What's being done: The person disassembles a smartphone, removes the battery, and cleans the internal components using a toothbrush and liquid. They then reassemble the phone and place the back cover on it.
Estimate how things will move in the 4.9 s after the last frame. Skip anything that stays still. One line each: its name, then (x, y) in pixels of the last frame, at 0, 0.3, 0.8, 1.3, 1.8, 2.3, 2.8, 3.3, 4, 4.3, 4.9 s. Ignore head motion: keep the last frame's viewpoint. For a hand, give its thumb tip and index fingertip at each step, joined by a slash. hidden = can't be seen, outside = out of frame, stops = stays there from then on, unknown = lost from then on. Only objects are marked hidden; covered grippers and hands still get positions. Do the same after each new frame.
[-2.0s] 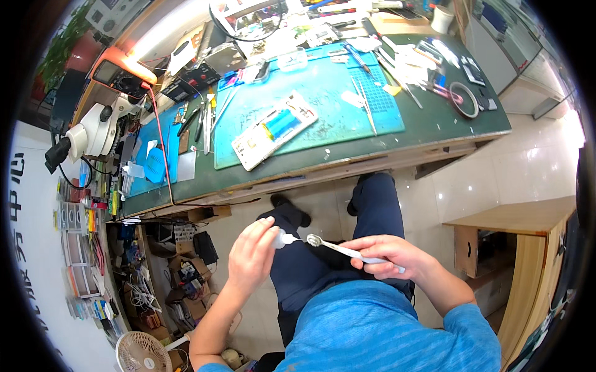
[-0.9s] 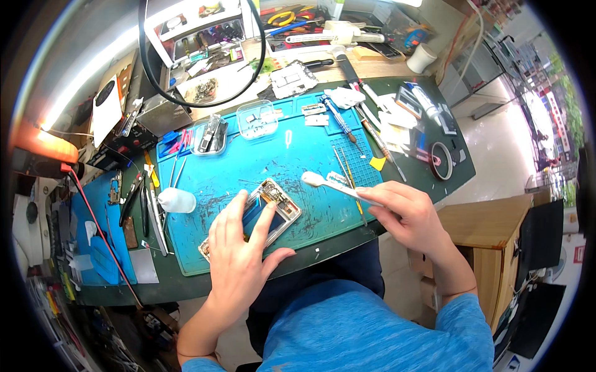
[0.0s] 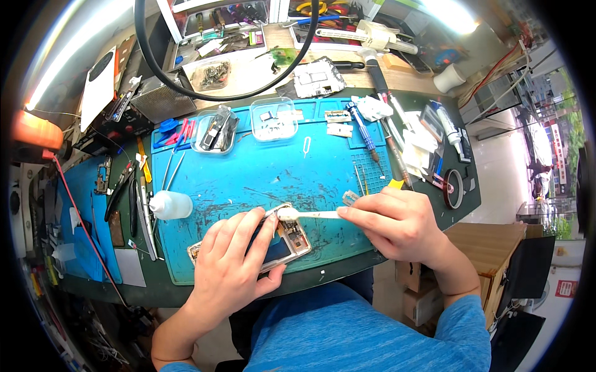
white toothbrush: (333, 215) (329, 215) (346, 212) (340, 221) (361, 210) (368, 165) (374, 174) stops
right hand: (365, 219)/(347, 210) (370, 222)/(347, 209) (380, 225)/(358, 210) (375, 228)/(356, 215) (389, 220)/(372, 203) (393, 191)/(383, 169) (342, 213)/(329, 197) (306, 218)/(289, 204) (315, 225)/(294, 205) stops

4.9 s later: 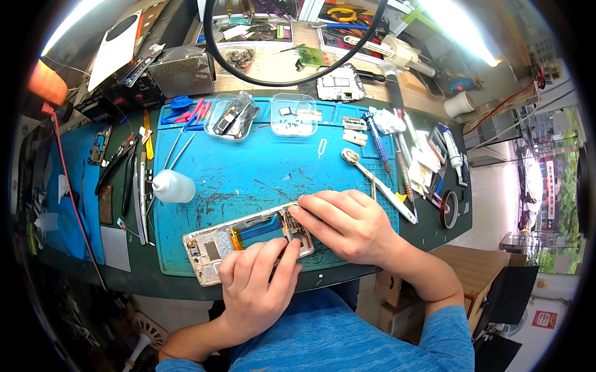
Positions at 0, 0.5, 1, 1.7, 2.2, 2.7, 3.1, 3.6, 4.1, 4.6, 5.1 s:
left hand: (292, 266)/(292, 242) (298, 257)/(284, 216) (294, 259)/(284, 216) (292, 258)/(283, 216) (293, 255)/(285, 216) (282, 260)/(280, 241) (282, 260)/(280, 240) (281, 255)/(280, 220) (277, 243)/(281, 218) (272, 237)/(281, 218) (276, 257)/(280, 226)

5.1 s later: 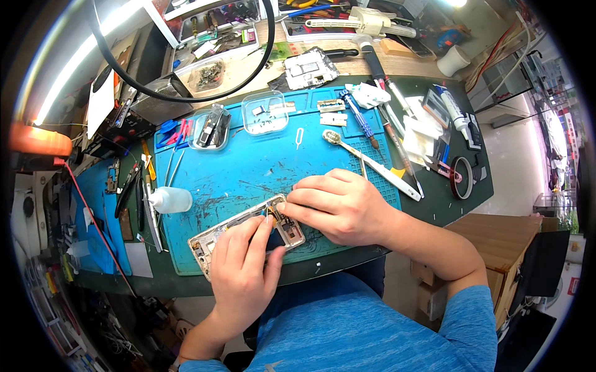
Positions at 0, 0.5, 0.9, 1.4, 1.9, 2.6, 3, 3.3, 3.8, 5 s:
white toothbrush: (374, 165) (374, 165) (383, 160) (337, 205) (335, 200) (370, 158) stops
left hand: (275, 250)/(271, 220) (281, 252)/(277, 220) (285, 250)/(278, 220) (285, 250)/(276, 223) (287, 250)/(275, 224) (280, 252)/(271, 223) (279, 251)/(274, 221) (280, 252)/(276, 222) (281, 252)/(279, 223) (303, 285)/(311, 270)
right hand: (309, 216)/(288, 207) (329, 199)/(308, 185) (406, 181)/(403, 164) (362, 209)/(343, 196) (366, 209)/(348, 200) (386, 175)/(383, 156) (330, 223)/(311, 210) (306, 227)/(289, 215) (308, 225)/(290, 214) (346, 189)/(330, 177)

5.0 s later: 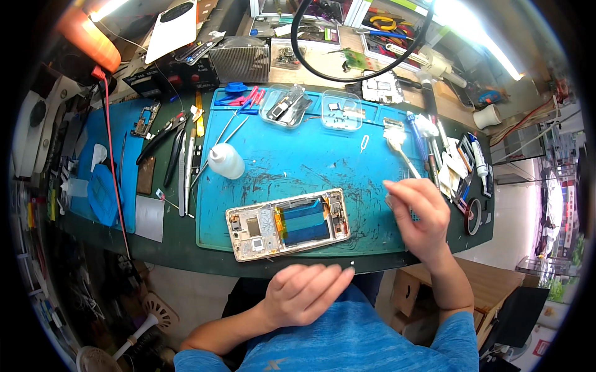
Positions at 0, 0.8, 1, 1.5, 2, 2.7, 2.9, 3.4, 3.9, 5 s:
white toothbrush: (409, 164) (409, 164) (409, 164) (409, 164) (409, 164) (409, 164) (409, 164) (409, 164) (420, 178) (378, 249)
small strip of yellow tape: hidden hidden hidden hidden hidden (288, 224) (293, 227) (367, 213) (383, 225) (383, 225)
left hand: (329, 282)/(344, 268) (273, 265)/(224, 212) (272, 259)/(225, 206) (272, 258)/(227, 207) (272, 256)/(227, 206) (270, 255)/(225, 205) (270, 255)/(224, 204) (272, 258)/(223, 205) (240, 258)/(189, 214) (289, 194)/(316, 176)
right hand: (392, 200)/(387, 185) (317, 218)/(315, 214) (309, 211)/(307, 209) (296, 214)/(296, 210) (291, 210)/(291, 203) (301, 215)/(309, 208) (310, 222)/(318, 214) (377, 216)/(375, 208) (421, 200)/(424, 187) (380, 256)/(348, 226)

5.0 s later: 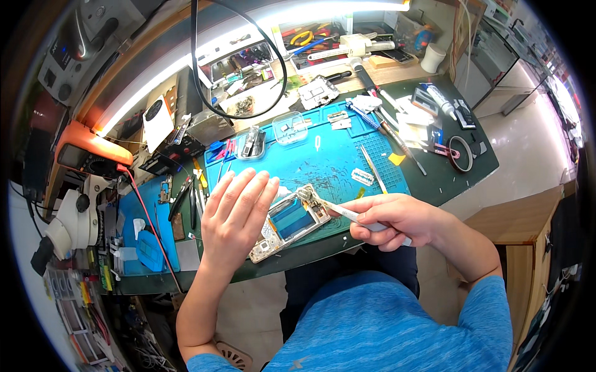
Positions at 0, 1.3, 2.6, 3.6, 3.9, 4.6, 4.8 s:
white toothbrush: (358, 219) (339, 179) (297, 205) (306, 210) (310, 190) (299, 195) (300, 197)
left hand: (263, 200)/(273, 181) (272, 254)/(258, 233) (301, 256)/(285, 235) (298, 259)/(284, 237) (298, 260)/(282, 235) (298, 259)/(280, 231) (299, 260)/(280, 230)
right hand: (360, 223)/(332, 211) (367, 191)/(349, 181) (341, 196)/(309, 195) (350, 202)/(316, 201) (349, 181)/(320, 180) (339, 188)/(306, 188) (337, 188)/(307, 187)

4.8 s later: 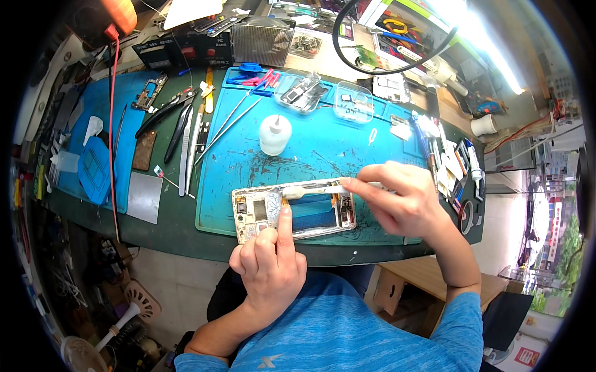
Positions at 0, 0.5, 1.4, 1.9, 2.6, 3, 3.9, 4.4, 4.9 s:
white toothbrush: (335, 189) (335, 192) (338, 206) (403, 167) (405, 172) stops
opened smartphone frame: (294, 211) (294, 210) (294, 211) (295, 209) (315, 189) (337, 164) stops
silver shielded phone motherboard: (391, 87) (391, 87) (391, 87) (391, 87) (391, 87) (391, 87) (378, 84) (383, 84) (395, 85)
left hand: (285, 251)/(283, 211) (283, 250)/(283, 212) (284, 251)/(298, 233) (256, 250)/(227, 185) (283, 224)/(291, 151) (340, 160)/(351, 159) (334, 168)/(343, 148) unknown
right hand: (373, 196)/(349, 181) (375, 204)/(351, 186) (374, 213)/(352, 200) (417, 188)/(414, 171) (352, 224)/(333, 204) (421, 113)/(424, 108) (385, 94)/(393, 96) (397, 90)/(397, 91) (400, 93)/(400, 83)

